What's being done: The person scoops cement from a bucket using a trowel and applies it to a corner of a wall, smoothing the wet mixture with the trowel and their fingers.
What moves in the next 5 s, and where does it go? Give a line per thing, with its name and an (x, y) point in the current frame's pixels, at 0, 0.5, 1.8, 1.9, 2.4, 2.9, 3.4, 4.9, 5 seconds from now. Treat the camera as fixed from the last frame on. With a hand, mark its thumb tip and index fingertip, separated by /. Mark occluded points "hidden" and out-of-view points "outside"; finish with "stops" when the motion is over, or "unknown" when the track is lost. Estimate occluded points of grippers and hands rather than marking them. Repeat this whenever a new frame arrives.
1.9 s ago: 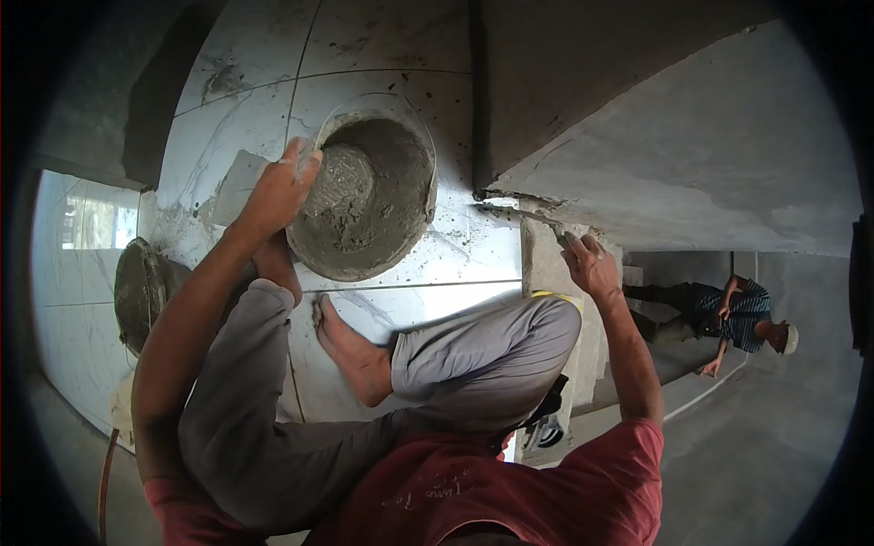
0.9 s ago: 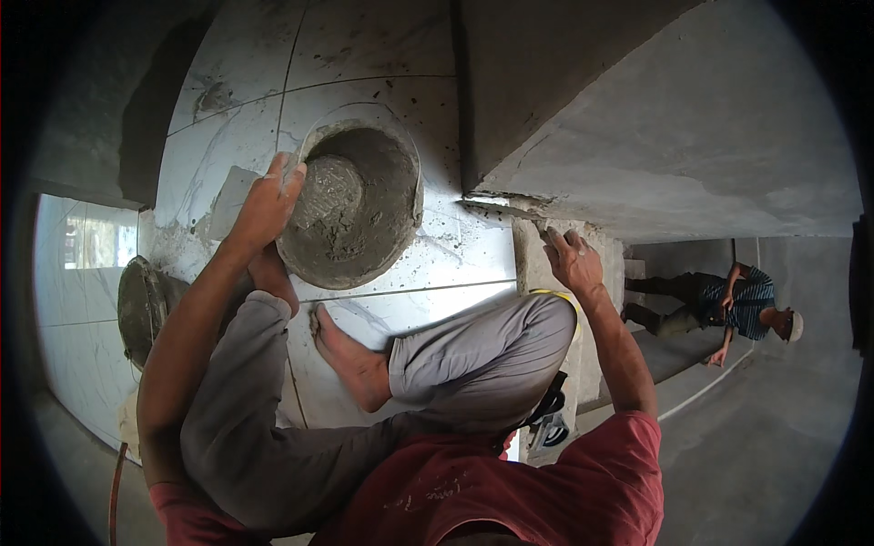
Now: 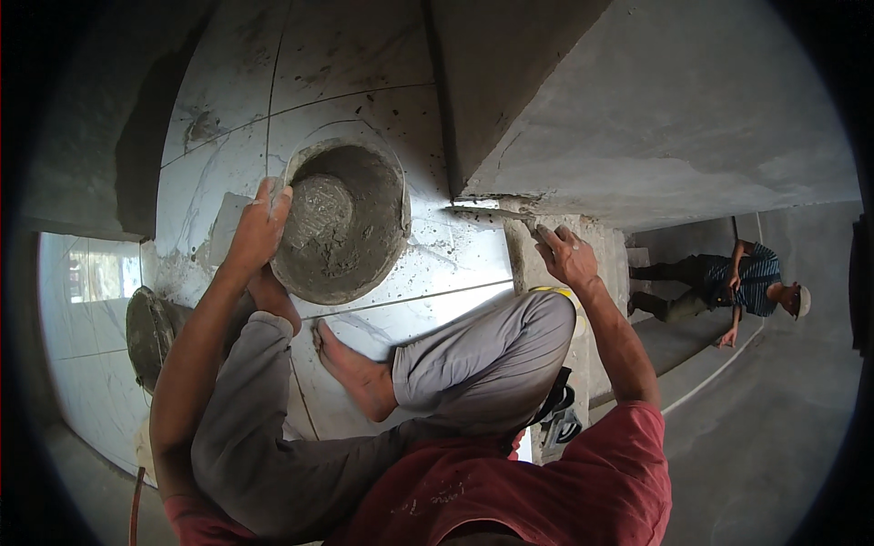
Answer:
wooden-handled trowel: (501, 213) (526, 203) (392, 285) (398, 295) (442, 258) (396, 307) (491, 248) (407, 259) (392, 250)
cement bucket with wire handle: (337, 221) (340, 222) (337, 209) (335, 210) (365, 230) (364, 223) (354, 224) (360, 228) (354, 231)
left hand: (287, 187)/(268, 176) (287, 185)/(271, 176) (286, 170)/(267, 164) (284, 171)/(265, 165) (342, 188)/(318, 167) (340, 171)/(315, 153) (318, 178)/(293, 162) (332, 186)/(306, 169) (329, 187)/(303, 170)
right hand: (541, 243)/(542, 225) (568, 230)/(570, 212) (458, 332)/(439, 325) (458, 341)/(443, 335) (509, 298)/(496, 269) (446, 354)/(433, 322) (466, 297)/(477, 277) (438, 314)/(438, 286) (438, 300)/(436, 271)

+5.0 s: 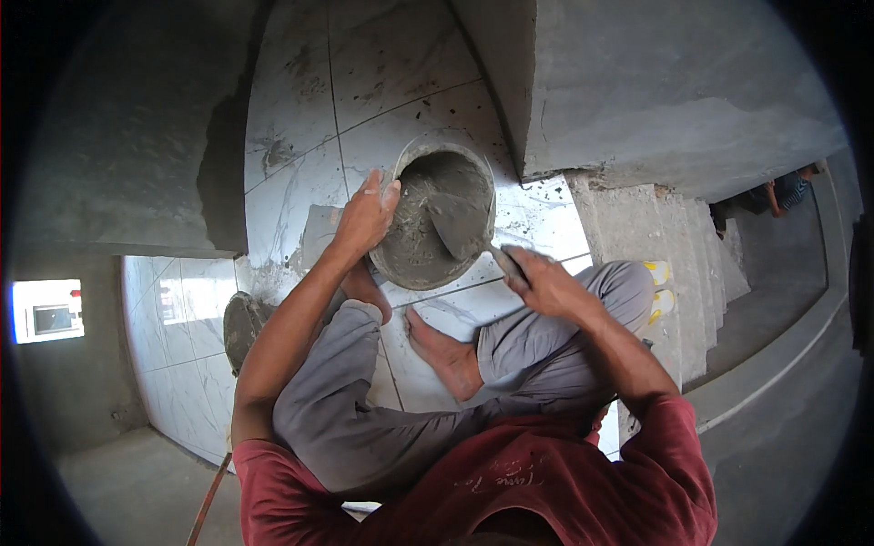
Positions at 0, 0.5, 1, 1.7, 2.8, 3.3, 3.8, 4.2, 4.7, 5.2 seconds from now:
wooden-handled trowel: (464, 229) (427, 248) (433, 252) (569, 214) (596, 205) (621, 205) (616, 209) (609, 199) (619, 176) (614, 192)
cement bucket with wire handle: (429, 217) (439, 223) (430, 214) (412, 206) stops
left hand: (398, 180)/(375, 171) (402, 192)/(394, 182) (386, 174)/(379, 169) (358, 168)/(350, 168) (358, 170)/(347, 167) (354, 171)/(351, 169) (350, 174)/(347, 174) (347, 176)/(343, 177) (351, 174)/(337, 172) (357, 171)/(347, 169)
right hand: (513, 272)/(509, 245) (482, 256)/(482, 253) (474, 292)/(464, 265) (551, 267)/(565, 250) (594, 237)/(591, 233) (642, 242)/(635, 239) (648, 244)/(645, 237) (640, 232)/(638, 225) (651, 202)/(650, 195) (647, 223)/(648, 208)

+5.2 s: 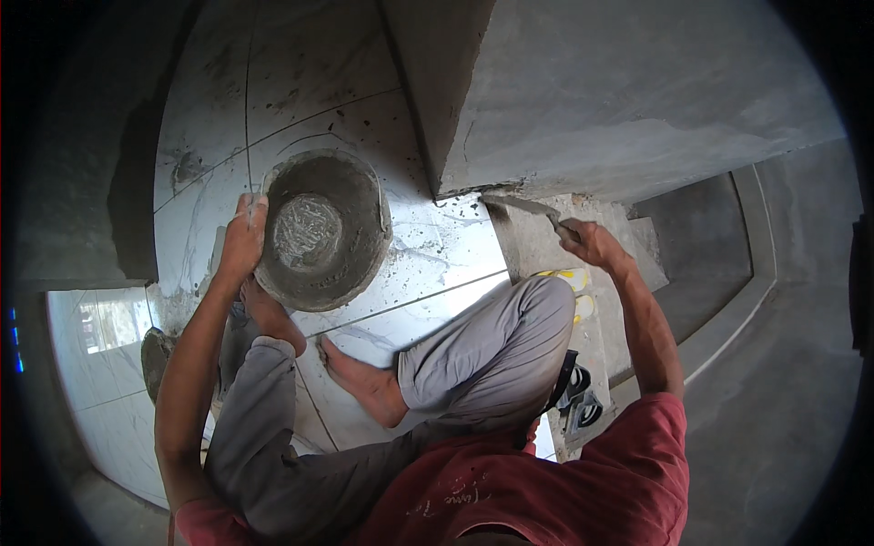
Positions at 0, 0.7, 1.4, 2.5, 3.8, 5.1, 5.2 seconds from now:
wooden-handled trowel: (531, 207) (381, 258) (353, 255) (318, 275) (374, 231) (336, 252) (336, 266)
cement bucket with wire handle: (321, 229) (351, 247) (350, 253) (332, 243) (352, 240) (354, 246) (349, 247)
left hand: (262, 197)/(252, 193) (316, 209)/(295, 194) (322, 215)/(310, 199) (291, 190)/(290, 182) (326, 185)/(306, 173) (332, 195)/(321, 181) (328, 194)/(317, 181)
right hand: (566, 238)/(566, 222) (443, 307)/(438, 280) (397, 315)/(384, 275) (355, 322)/(348, 286) (406, 290)/(396, 256) (400, 292)/(382, 262) (405, 293)/(381, 267)

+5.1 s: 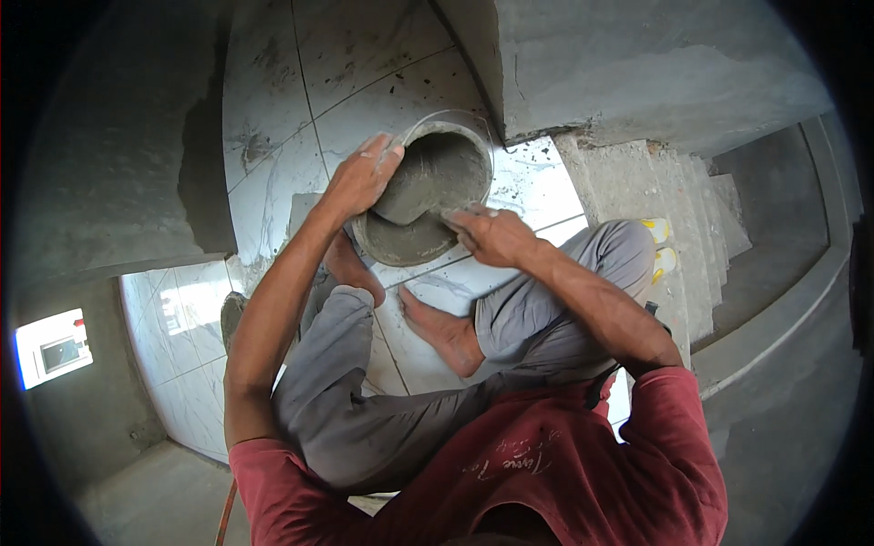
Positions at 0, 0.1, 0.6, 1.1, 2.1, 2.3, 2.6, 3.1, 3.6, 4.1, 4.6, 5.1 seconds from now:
wooden-handled trowel: (408, 201) (409, 214) (439, 208) (431, 200) (428, 210) (428, 181) (443, 186) (430, 165) (448, 199) (468, 239) (511, 207) (483, 245)
cement bucket with wire handle: (425, 192) (420, 193) (416, 190) (420, 190) (422, 188) (419, 185) (418, 182) (424, 186) (421, 185) (389, 167) (414, 180) (423, 189)
left hand: (396, 145)/(386, 135) (393, 144)/(382, 136) (389, 142)/(375, 135) (396, 142)/(382, 134) (397, 140)/(380, 133) (390, 135)/(373, 127) (389, 134)/(374, 131) (397, 136)/(376, 128) (394, 136)/(375, 126) (333, 132)/(327, 138) (377, 128)/(360, 124) (404, 133)/(393, 126)
right hand: (475, 236)/(455, 208) (480, 237)/(454, 212) (494, 241)/(475, 212) (493, 232)/(473, 208) (488, 237)/(469, 213) (485, 224)/(468, 195) (488, 223)/(477, 198) (476, 217)/(468, 188) (492, 239)/(487, 213) (510, 306)/(506, 270) (582, 258)/(567, 221) (531, 280)/(525, 254)

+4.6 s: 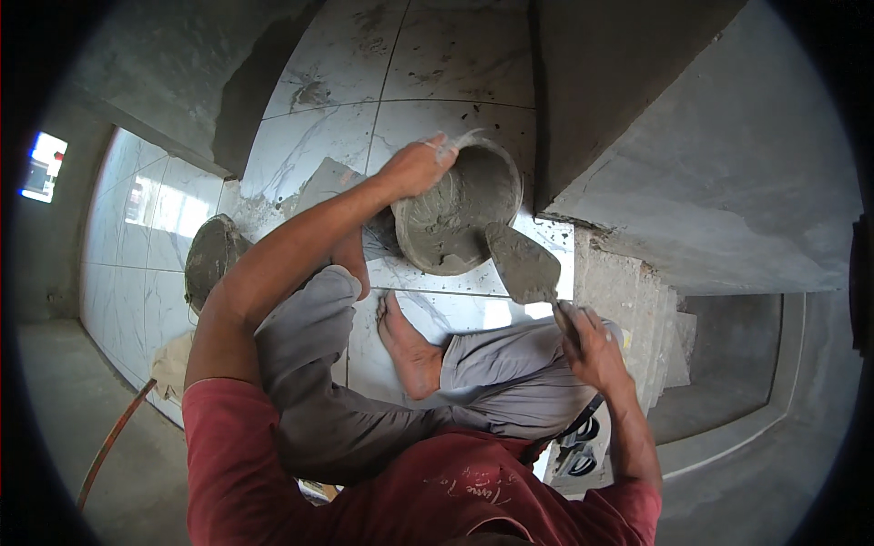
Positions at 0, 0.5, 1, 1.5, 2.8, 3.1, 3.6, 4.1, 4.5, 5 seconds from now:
wooden-handled trowel: (529, 270) (485, 290) (477, 267) (490, 218) (504, 253) (565, 269) (577, 240) (613, 271) (581, 268) (618, 272)
left hand: (456, 145)/(437, 131) (478, 164)/(467, 150) (478, 162)/(465, 148) (483, 166)/(469, 150) (435, 135)/(417, 125) stops
right hand: (567, 337)/(569, 302) (514, 338)/(516, 314) (510, 324)/(512, 297) (536, 243)/(532, 230) (512, 319)/(516, 297) (538, 314)/(551, 301) (563, 264)/(571, 256) (616, 273)/(611, 263) (563, 301)/(564, 287) (623, 278)/(615, 274)

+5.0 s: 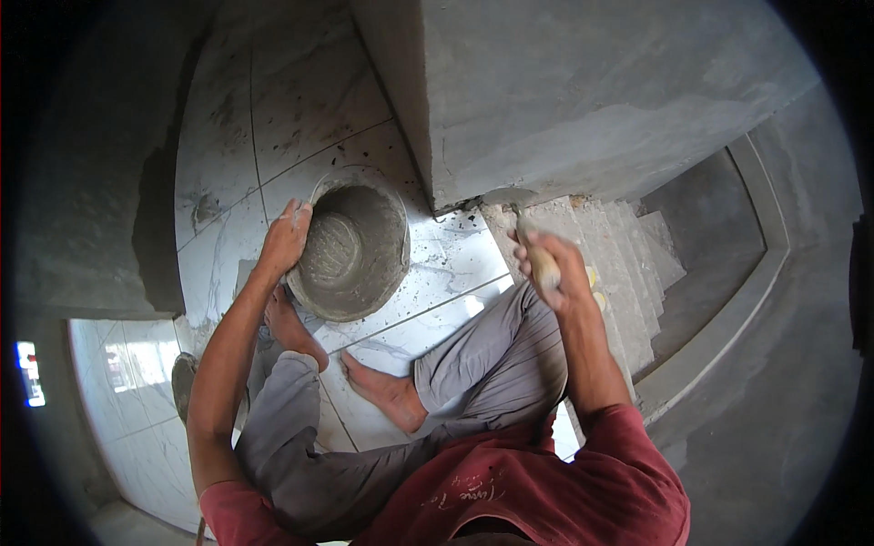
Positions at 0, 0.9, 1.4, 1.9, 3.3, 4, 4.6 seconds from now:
wooden-handled trowel: (524, 229) (520, 220) (513, 199) (519, 185) (401, 321) (363, 277) (463, 284)
cement bucket with wire handle: (345, 250) (348, 249) (349, 248) (348, 249) (339, 238) (338, 233) (346, 242)
right hand: (531, 232)/(524, 232) (563, 240)/(562, 226) (550, 211)/(549, 201) (561, 201)/(558, 187) (440, 341)/(449, 353) (405, 328)/(401, 295) (510, 340)/(503, 306)

